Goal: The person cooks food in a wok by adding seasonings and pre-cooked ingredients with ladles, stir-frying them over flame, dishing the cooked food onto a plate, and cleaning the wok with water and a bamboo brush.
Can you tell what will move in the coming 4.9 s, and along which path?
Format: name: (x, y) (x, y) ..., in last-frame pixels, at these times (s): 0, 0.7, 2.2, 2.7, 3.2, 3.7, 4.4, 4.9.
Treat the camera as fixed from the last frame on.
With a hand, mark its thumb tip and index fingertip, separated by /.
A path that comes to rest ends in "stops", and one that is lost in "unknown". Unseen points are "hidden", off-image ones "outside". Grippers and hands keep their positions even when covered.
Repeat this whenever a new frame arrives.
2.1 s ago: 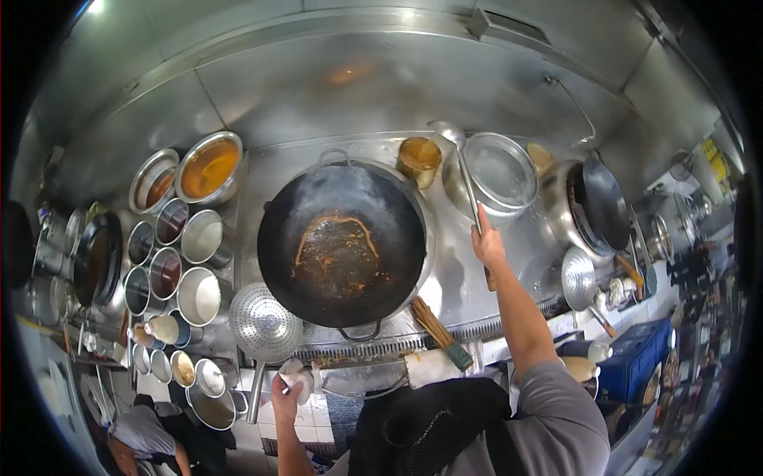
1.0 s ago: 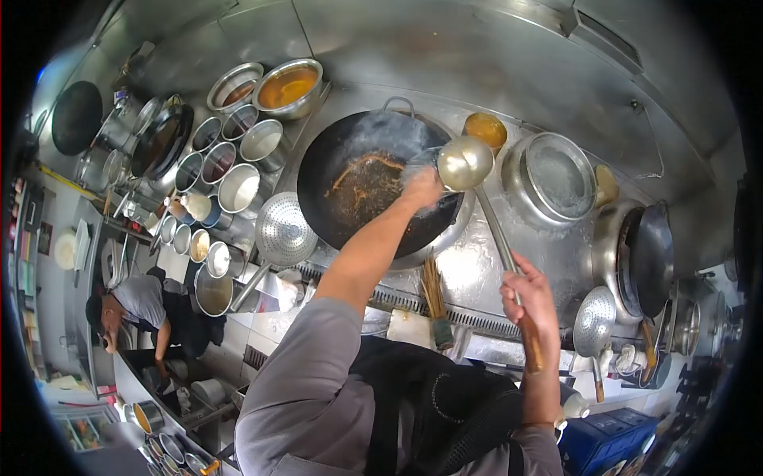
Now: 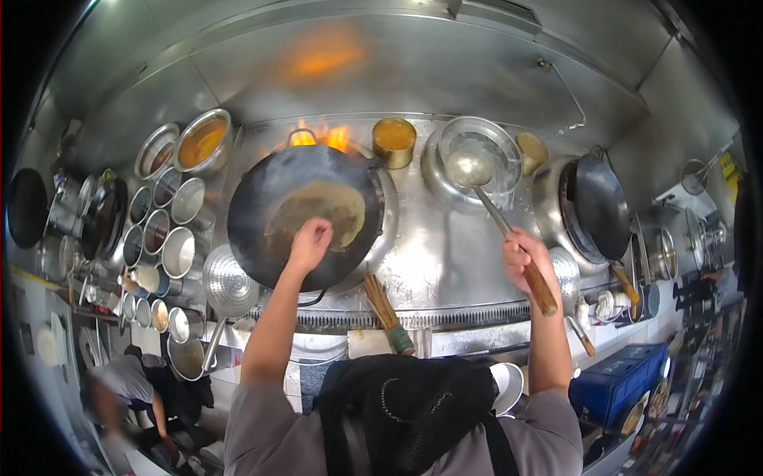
steel ladle with wooden handle: (494, 214) (486, 200) (472, 155) (494, 196) (452, 220) (278, 255) (227, 246) (206, 251)
bamboo wok brush: (387, 314) (387, 314) (387, 314) (387, 314) (387, 314) (387, 311) (386, 306) (297, 211)
left hand: (330, 231)/(328, 227) (308, 246)/(301, 245) (324, 295)/(314, 302) (323, 294)/(313, 301) (322, 294)/(311, 301) (313, 323)/(298, 297) (189, 265)/(186, 256) (183, 274)/(177, 264)
right hand: (512, 233)/(512, 233) (484, 240)/(492, 214) (475, 165)/(477, 168) (492, 215)/(494, 207) (475, 234)/(474, 232) (304, 270)/(301, 258) (386, 328)/(397, 309) (300, 240)/(314, 215)

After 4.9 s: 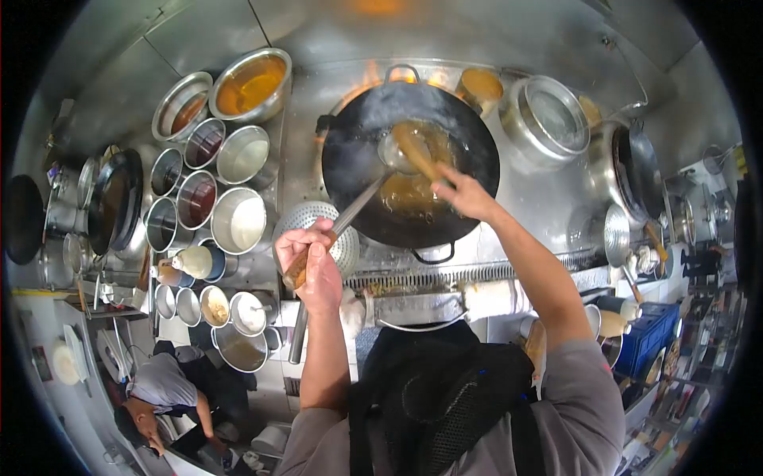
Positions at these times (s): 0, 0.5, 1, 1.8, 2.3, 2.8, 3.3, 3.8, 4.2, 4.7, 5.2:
steel ladle with wooden handle: (356, 206) (359, 196) (356, 205) (385, 226) (395, 210) (425, 200) (391, 226) (423, 204) (488, 210) (521, 275) (506, 254)
bamboo wok brush: (420, 157) (426, 172) (435, 162) (395, 179) (503, 94) (559, 83) (515, 145) (508, 143) (615, 170) (627, 216) (457, 197)
left hand: (315, 246)/(297, 232) (338, 249)/(320, 243) (311, 261)/(299, 257) (352, 283)/(372, 290) (370, 292)/(359, 275) (366, 289)/(357, 265) (350, 292)/(347, 274) (390, 301)/(380, 279) (403, 287)/(402, 261) (475, 335)/(470, 313) (401, 323)/(391, 314)
right hand: (440, 189)/(445, 161) (447, 195)/(445, 169) (447, 190)/(445, 162) (436, 205)/(426, 173) (510, 137)/(520, 108) (565, 146)/(567, 109) (542, 183)/(544, 147) (548, 168)/(558, 144) (633, 198)/(631, 161) (627, 250)/(635, 227) (492, 210)/(478, 186)

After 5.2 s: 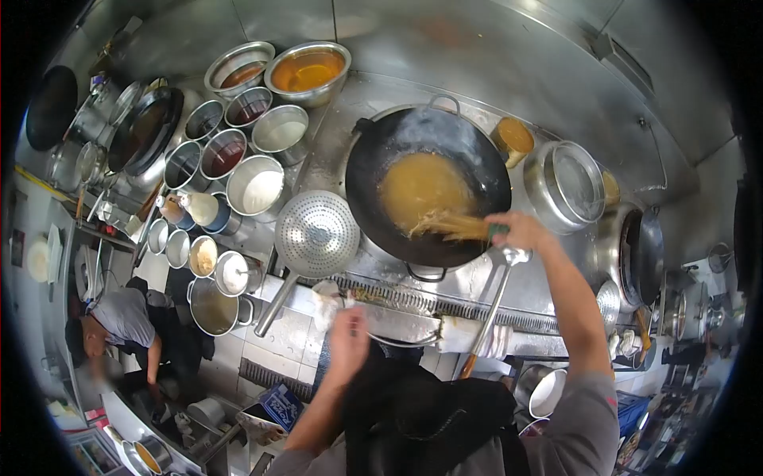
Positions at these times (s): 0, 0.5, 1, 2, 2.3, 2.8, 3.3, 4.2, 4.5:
bamboo wok brush: (463, 226) (468, 178) (419, 237) (446, 218) (430, 157) (435, 250) (408, 228) (418, 170) (462, 224)
small white cloth: (327, 305) (334, 293) (398, 274) (405, 273) stops
left hand: (375, 326)/(369, 315) (337, 286)/(336, 276) (394, 258)/(405, 262) (418, 273)/(416, 264) (417, 273)/(416, 268) (415, 271)/(414, 265) (418, 268)/(416, 260) (413, 268)/(414, 265) (412, 271)/(414, 269)
right hand: (492, 247)/(485, 222) (474, 209)/(478, 184) (446, 257)/(443, 235) (465, 248)/(465, 222) (432, 189)/(446, 173) (454, 273)/(454, 253) (437, 251)/(435, 224) (422, 187)/(430, 177) (479, 235)/(475, 218)

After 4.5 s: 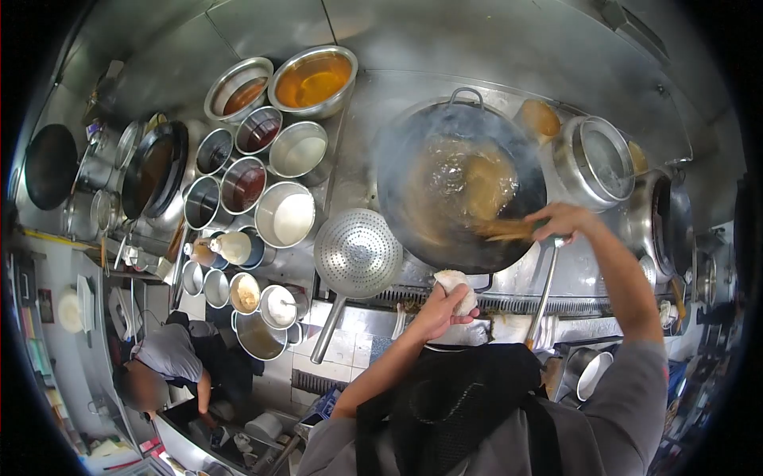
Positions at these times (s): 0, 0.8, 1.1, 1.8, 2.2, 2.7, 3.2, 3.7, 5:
bamboo wok brush: (505, 228) (437, 186) (503, 209) (438, 189) (512, 252) (509, 244) (523, 220) (423, 213) (481, 236)
right hand: (524, 240)/(517, 220) (446, 213)/(451, 188) (522, 240)/(517, 215) (453, 218)/(456, 192) (532, 259)/(530, 243) (529, 255)/(524, 236) (532, 242)/(528, 216) (447, 234)/(447, 212) (510, 257)/(503, 233)

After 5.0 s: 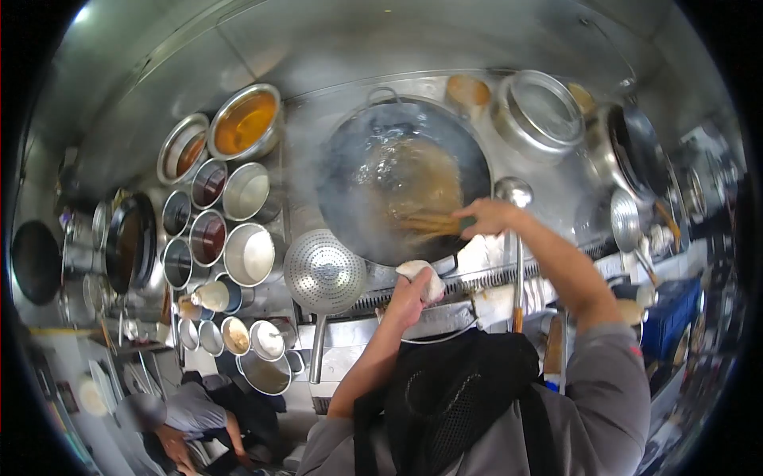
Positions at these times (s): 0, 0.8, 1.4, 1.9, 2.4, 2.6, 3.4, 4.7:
steel ladle with wooden handle: (520, 256) (520, 256) (520, 256) (520, 256) (520, 256) (520, 256) (556, 146) (575, 142)
black wok with two loop handles: (404, 182) (396, 194) (433, 164) (425, 158) (401, 180) stops
bamboo wok brush: (434, 223) (519, 262) (480, 196) (464, 241) (499, 251) (497, 262) stops
small white cloth: (421, 280) (423, 293) (464, 291) (438, 281) (414, 272) (395, 286) hidden (359, 333)
left hand: (428, 269)/(428, 266) (439, 285)/(429, 274) (481, 288)/(460, 278) (455, 278)/(429, 267) (424, 264)/(416, 255) (402, 283)/(396, 273) (476, 246)/(465, 231) (527, 202)/(519, 194)
right hand: (463, 234)/(451, 213) (532, 306)/(544, 278) (532, 222)/(507, 207) (502, 274)/(503, 240) (506, 274)/(521, 257) (518, 268)/(532, 251) (548, 148)/(549, 149) (569, 134)/(569, 135)

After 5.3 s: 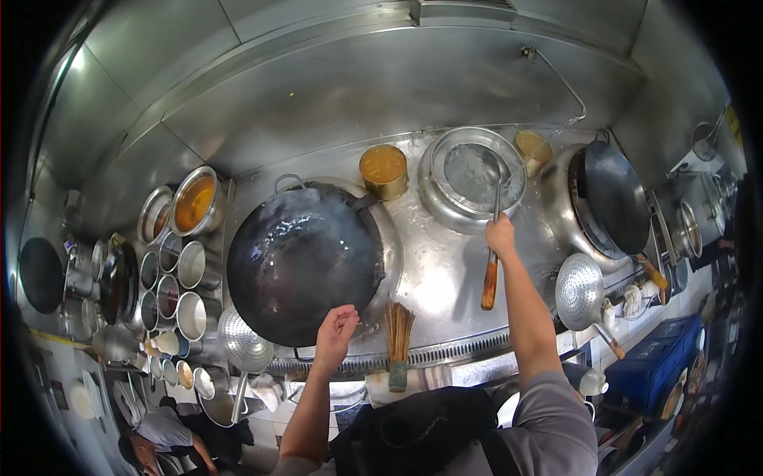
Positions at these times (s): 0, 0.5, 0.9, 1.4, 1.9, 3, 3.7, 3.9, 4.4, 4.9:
steel ladle with wooden handle: (497, 211) (473, 166) (495, 211) (472, 158) (496, 214) (420, 291) (492, 217) (498, 229) (407, 257) (340, 294)
perforated steel skimmer with metal handle: (246, 342) (246, 342) (246, 342) (246, 342) (246, 342) (246, 342) (241, 345) (220, 358) (308, 273) (286, 257)
left hand: (353, 320)/(352, 308) (352, 329)/(350, 317) (330, 323)/(328, 314) (334, 321)/(332, 311) (331, 355)/(326, 351) (298, 304)/(297, 288) (258, 415)/(257, 418) (257, 436)/(256, 435) (297, 348)/(298, 349) (302, 339)/(292, 332)
right hand: (491, 219)/(494, 213) (468, 173)/(467, 174) (489, 217)/(489, 220) (466, 162)/(465, 162) (492, 215)/(493, 218) (416, 319)/(425, 292) (488, 214)/(490, 221) (496, 224)/(498, 229) (407, 260)/(411, 261) (365, 319)/(350, 292)

